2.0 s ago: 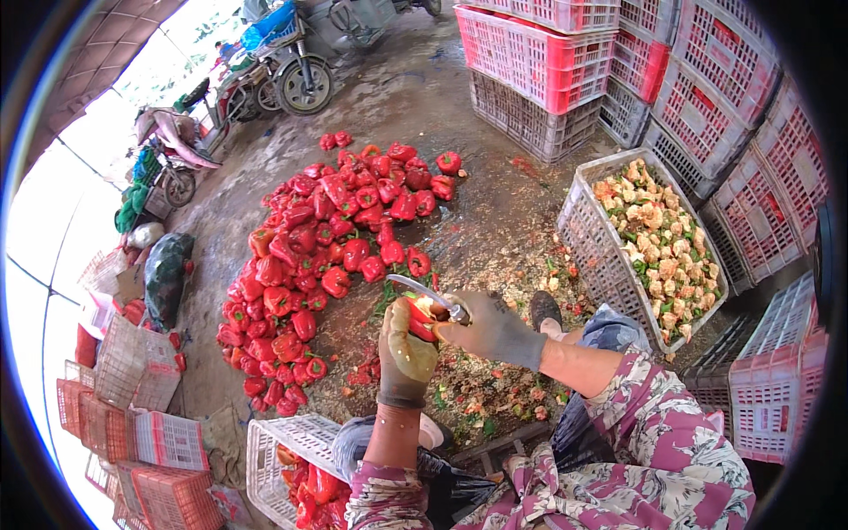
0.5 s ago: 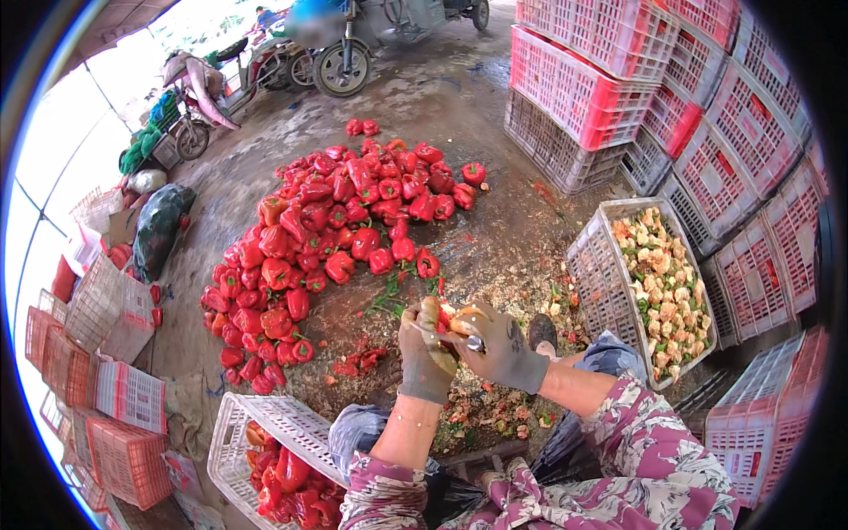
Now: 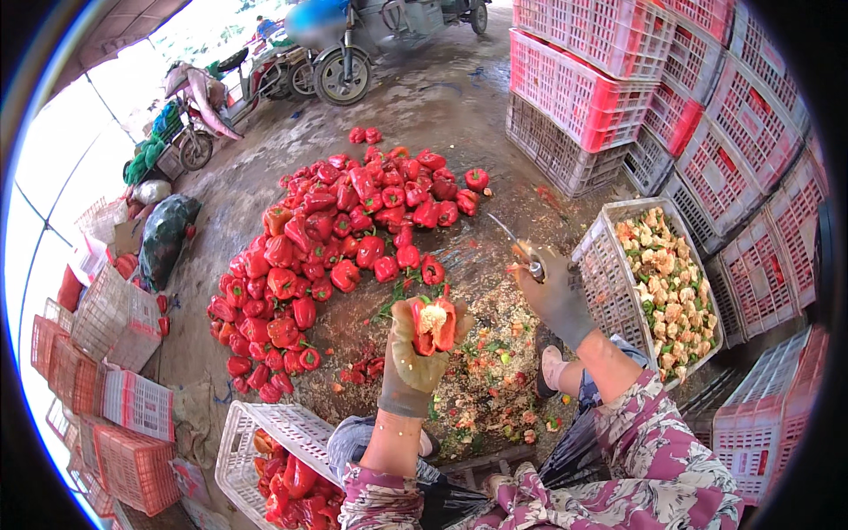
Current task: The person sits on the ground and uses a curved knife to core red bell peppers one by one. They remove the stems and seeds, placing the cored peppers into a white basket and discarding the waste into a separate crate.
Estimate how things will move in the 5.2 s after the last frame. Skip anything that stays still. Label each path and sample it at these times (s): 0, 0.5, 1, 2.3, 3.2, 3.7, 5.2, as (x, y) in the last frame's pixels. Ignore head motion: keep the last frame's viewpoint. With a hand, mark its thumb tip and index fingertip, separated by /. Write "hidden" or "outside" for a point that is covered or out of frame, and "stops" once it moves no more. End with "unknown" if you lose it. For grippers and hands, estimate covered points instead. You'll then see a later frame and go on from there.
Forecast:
curved knife: (518, 245) (453, 316) (473, 291) (482, 296) (646, 246) (604, 232) (486, 276)
red bell pepper: (432, 325) (457, 327) (466, 339) (465, 340) (249, 420) hidden hidden
left hand: (398, 310)/(424, 306) (467, 322)/(462, 312) (469, 334)/(469, 325) (479, 342)/(478, 325) (272, 416)/(236, 397) (286, 388)/(272, 370) (432, 300)/(440, 292)
right hand: (518, 271)/(525, 259) (457, 345)/(469, 316) (468, 340)/(473, 317) (484, 327)/(487, 318) (616, 282)/(611, 273) (586, 281)/(591, 269) (478, 308)/(483, 293)

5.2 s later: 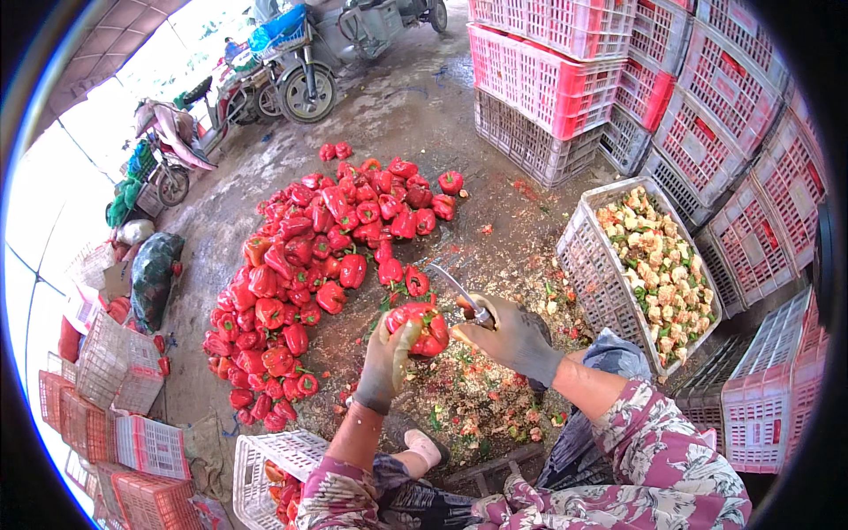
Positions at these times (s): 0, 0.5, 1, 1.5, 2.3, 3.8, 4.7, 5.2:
curved knife: (462, 293) (470, 304) (470, 300) (612, 203) (461, 313) (452, 311) (466, 326) (478, 286)
red bell pepper: (419, 329) (448, 350) (434, 351) (428, 350) (444, 338) (463, 357) (436, 339) (423, 338)
left hand: (411, 323)/(420, 312) (446, 344)/(439, 326) (431, 354)/(436, 335) (426, 348)/(421, 333) (447, 357)/(449, 335) (454, 367)/(448, 323) (420, 325)/(418, 309) (369, 320)/(390, 312)
right hand: (458, 327)/(462, 309) (477, 343)/(475, 337) (481, 342)/(477, 337) (593, 236)/(593, 233) (458, 358)/(465, 324) (464, 354)/(462, 322) (461, 352)/(456, 313) (463, 333)/(462, 310)

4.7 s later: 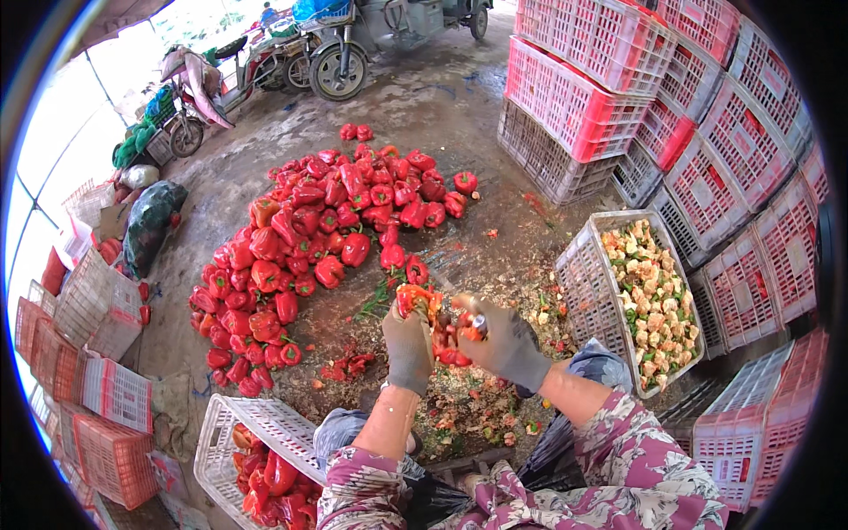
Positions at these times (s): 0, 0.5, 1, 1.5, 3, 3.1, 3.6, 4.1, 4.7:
curved knife: (466, 313) (483, 277) (497, 254) (485, 230) (520, 273) (516, 267) (513, 273) (457, 300) (466, 325)
red bell pepper: (435, 322) (423, 318) (425, 298) (417, 283) hidden hidden hidden hidden hidden
red bell pepper: (329, 272) (329, 272) (329, 272) (329, 272) (328, 272) (328, 273) (339, 305) (394, 287) (436, 310)
left hand: (419, 307)/(421, 291) (374, 292)/(395, 288) (372, 284)/(387, 277) (389, 274)/(377, 268) (327, 287)/(310, 266) (334, 290)/(314, 271) (347, 318)/(328, 301) (397, 313)/(372, 269) (435, 335)/(415, 294)
right hand: (458, 336)/(458, 298) (462, 319)/(464, 298) (469, 292)/(475, 274) (454, 277)/(455, 261) (504, 312)/(499, 303) (498, 304)/(494, 297) (490, 308)/(488, 299) (461, 332)/(460, 326) (474, 350)/(473, 343)

